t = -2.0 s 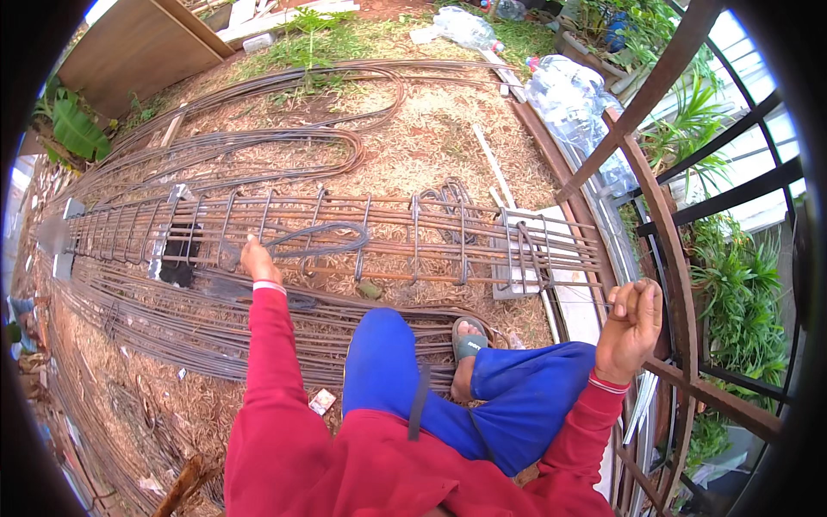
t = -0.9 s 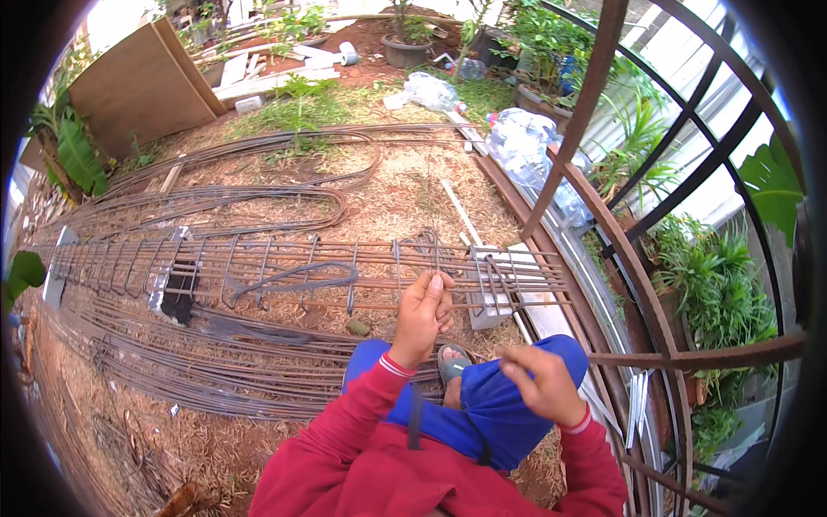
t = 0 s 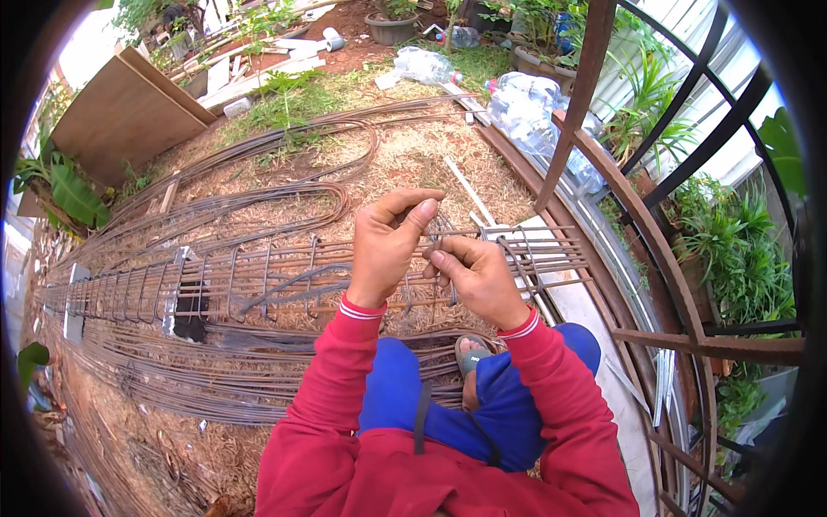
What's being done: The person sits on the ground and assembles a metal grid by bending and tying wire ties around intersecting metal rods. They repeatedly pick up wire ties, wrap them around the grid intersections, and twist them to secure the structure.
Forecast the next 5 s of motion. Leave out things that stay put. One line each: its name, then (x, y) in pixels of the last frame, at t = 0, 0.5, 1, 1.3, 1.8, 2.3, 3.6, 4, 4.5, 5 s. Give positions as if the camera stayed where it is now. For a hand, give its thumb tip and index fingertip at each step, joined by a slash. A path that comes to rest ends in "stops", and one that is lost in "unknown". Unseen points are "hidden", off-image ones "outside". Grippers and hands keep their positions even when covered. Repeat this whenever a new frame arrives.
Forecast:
thin metal tie wire: (432, 233) (451, 229) (470, 228) (473, 224) (480, 218) (472, 210) (419, 252) (431, 251) (398, 277) (373, 291)
left hand: (434, 204)/(437, 189) (456, 209)/(463, 193) (479, 212)/(485, 195) (481, 210)/(488, 189) (482, 209)/(488, 188) (473, 196)/(473, 191) (385, 237)/(394, 245) (385, 243)/(394, 253) (381, 261)/(398, 249) (225, 229)/(230, 226)
right hand: (435, 257)/(428, 260) (454, 242)/(442, 245) (468, 238)/(458, 244) (473, 230)/(462, 228) (487, 217)/(492, 214) (477, 220)/(478, 206) (438, 285)/(427, 288) (448, 275)/(438, 275) (410, 298)/(400, 292) (505, 356)/(496, 352)

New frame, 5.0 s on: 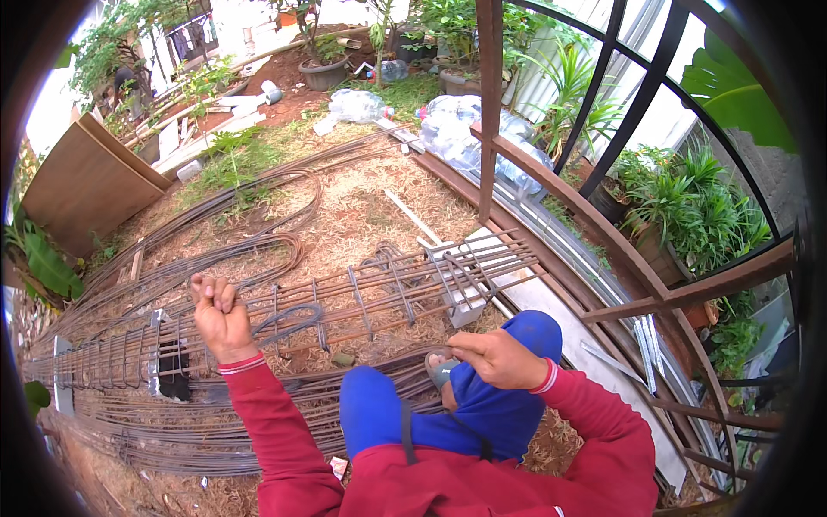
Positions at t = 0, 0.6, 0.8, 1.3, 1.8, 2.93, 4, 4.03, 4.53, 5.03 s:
thin metal tie wire: (323, 317) (308, 283) (265, 287) (305, 273) (289, 277) (314, 293) (325, 303) (320, 307) (304, 276) (302, 281)
left hand: (192, 282)/(196, 279) (178, 305)/(183, 300) (189, 299)/(196, 292) (173, 284)/(177, 281) (217, 280)/(225, 273) (240, 264)/(243, 256) (279, 276)/(278, 270) (271, 272)/(270, 265) (232, 257)/(239, 246) (245, 255)/(247, 258)
right hand: (457, 353)/(448, 352) (432, 285)/(431, 273) (448, 267)/(445, 230) (424, 268)/(422, 263) (408, 278)/(412, 232) (384, 306)/(384, 305) (377, 322)/(373, 320) (375, 333)/(371, 331) (371, 305)/(373, 303) (365, 310)/(362, 308)

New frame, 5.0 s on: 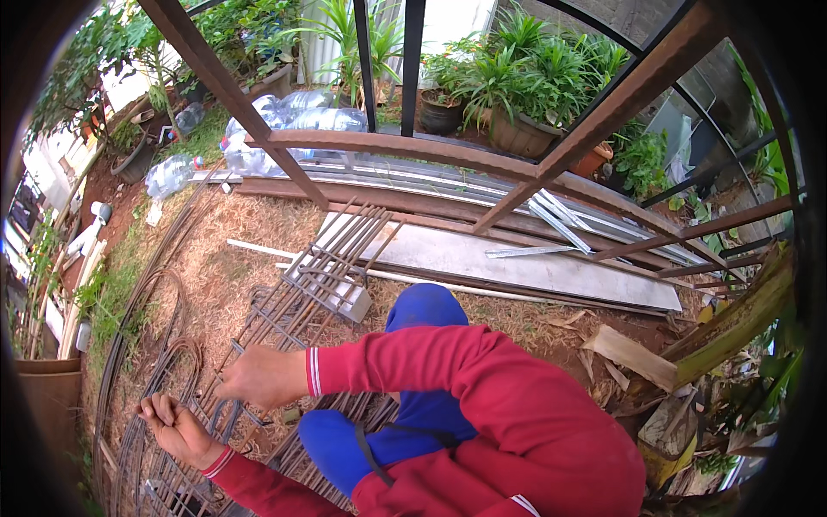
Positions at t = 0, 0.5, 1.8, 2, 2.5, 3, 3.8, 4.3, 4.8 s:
thin metal tie wire: (185, 402) (186, 442) (193, 422) (193, 381) (217, 407) (210, 390) (229, 455) (193, 432) (190, 432)
left hand: (141, 408)/(142, 410) (117, 432)/(122, 439) (149, 404)/(150, 409) (159, 402)/(161, 408) (162, 394)/(166, 395) (182, 401)/(185, 400) (160, 452)/(159, 448) (184, 440)/(181, 433) (181, 436)/(179, 427)
right hand: (238, 395)/(236, 395) (266, 445)/(262, 442) (250, 428)/(246, 423) (247, 375)/(248, 369) (275, 415)/(272, 410) (247, 380)/(243, 375) (328, 437)/(324, 439) (283, 351)/(248, 336) (261, 359)/(214, 330)

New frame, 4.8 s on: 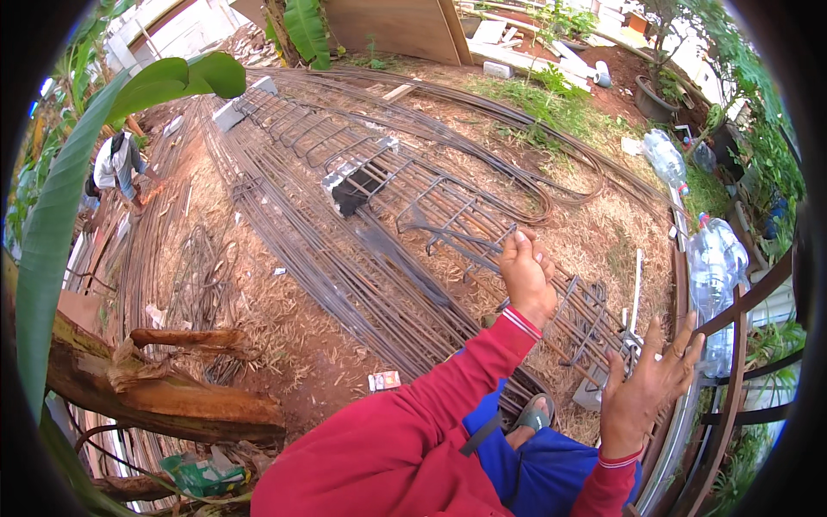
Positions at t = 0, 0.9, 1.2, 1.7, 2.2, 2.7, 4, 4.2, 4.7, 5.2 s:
thin metal tie wire: (527, 248) (616, 330) (603, 394) (573, 358) (564, 317) (536, 371) (532, 333) (516, 372) (540, 364) (530, 357)
left hand: (519, 233)/(532, 236) (581, 238)/(592, 243) (599, 268)/(609, 278) (570, 331)/(581, 337) (561, 312)/(569, 321) (555, 325)/(561, 334) (543, 308)/(550, 313) (538, 279)/(544, 282) (548, 319)/(555, 327) (540, 324)/(545, 332)
right hand: (620, 359)/(657, 323) (657, 438)/(660, 432) outside (551, 413)/(579, 392) (563, 408)/(555, 407) (502, 430)/(500, 433) (597, 448)/(591, 444) (494, 458)/(490, 452) (540, 411)/(531, 400) (519, 381)/(518, 378)

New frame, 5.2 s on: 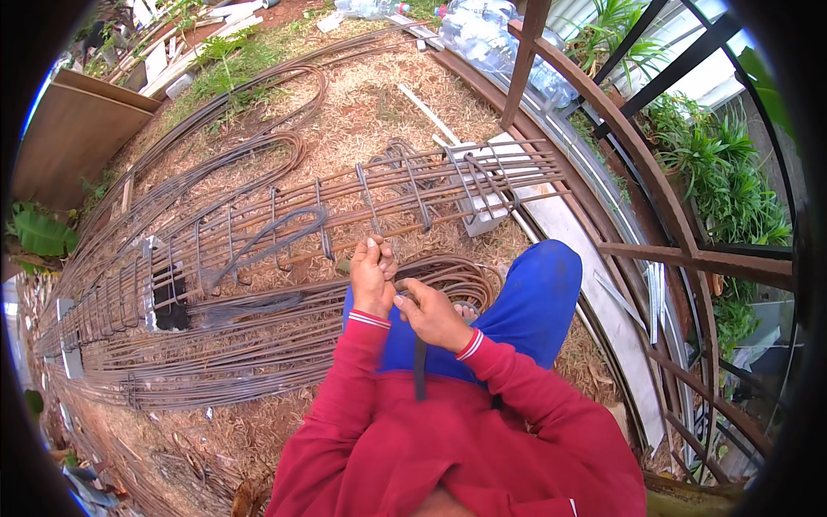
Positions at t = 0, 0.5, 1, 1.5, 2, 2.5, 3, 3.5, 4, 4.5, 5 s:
thin metal tie wire: (385, 269) (404, 253) (432, 190) (366, 212) (407, 155) (405, 157) (401, 163) (404, 171) (400, 170) (403, 169) (388, 159)
left hand: (363, 237)/(374, 237) (393, 220)/(403, 223) (394, 149)/(398, 148) (345, 161)/(354, 160) (376, 137)/(389, 134) (373, 159)/(383, 157) (401, 161)/(387, 165) (403, 170)/(391, 174) (402, 168)/(393, 174) (403, 169)/(394, 173) (389, 156)/(385, 168)
right hand: (396, 298)/(397, 293) (415, 273)/(408, 275) (466, 217)/(449, 231) (402, 257)/(388, 264) (440, 178)/(443, 182) (439, 158)/(439, 163) (448, 194)/(449, 198) (450, 208)/(446, 212) (446, 238)/(444, 244) (446, 220)/(442, 225) (426, 190)/(425, 199)

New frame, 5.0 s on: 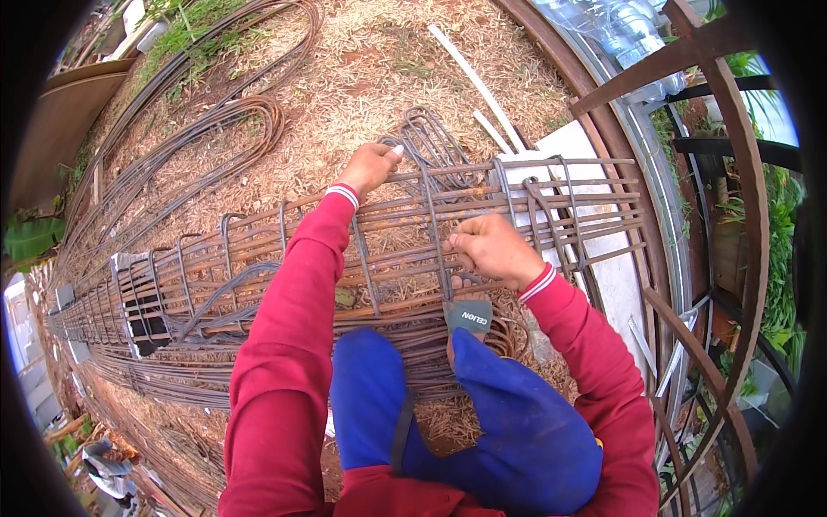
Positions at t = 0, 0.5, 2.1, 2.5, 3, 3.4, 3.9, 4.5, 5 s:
thin metal tie wire: (402, 151) (416, 173) (415, 177) (417, 172) (420, 172) (425, 173) stops
left hand: (403, 149)/(398, 163) (412, 162)/(403, 181) (413, 199)/(410, 198) (416, 188)/(408, 196) (426, 176)/(409, 178) (428, 179)/(415, 171) (430, 179)/(416, 176) stops
right hand: (455, 239)/(451, 251) (425, 194)/(430, 191) (418, 152)/(422, 154) (416, 147)/(420, 148) (426, 156)/(426, 155) (442, 172)/(440, 172) (457, 198)/(446, 189) (442, 199)/(435, 184) (444, 191)/(438, 187)

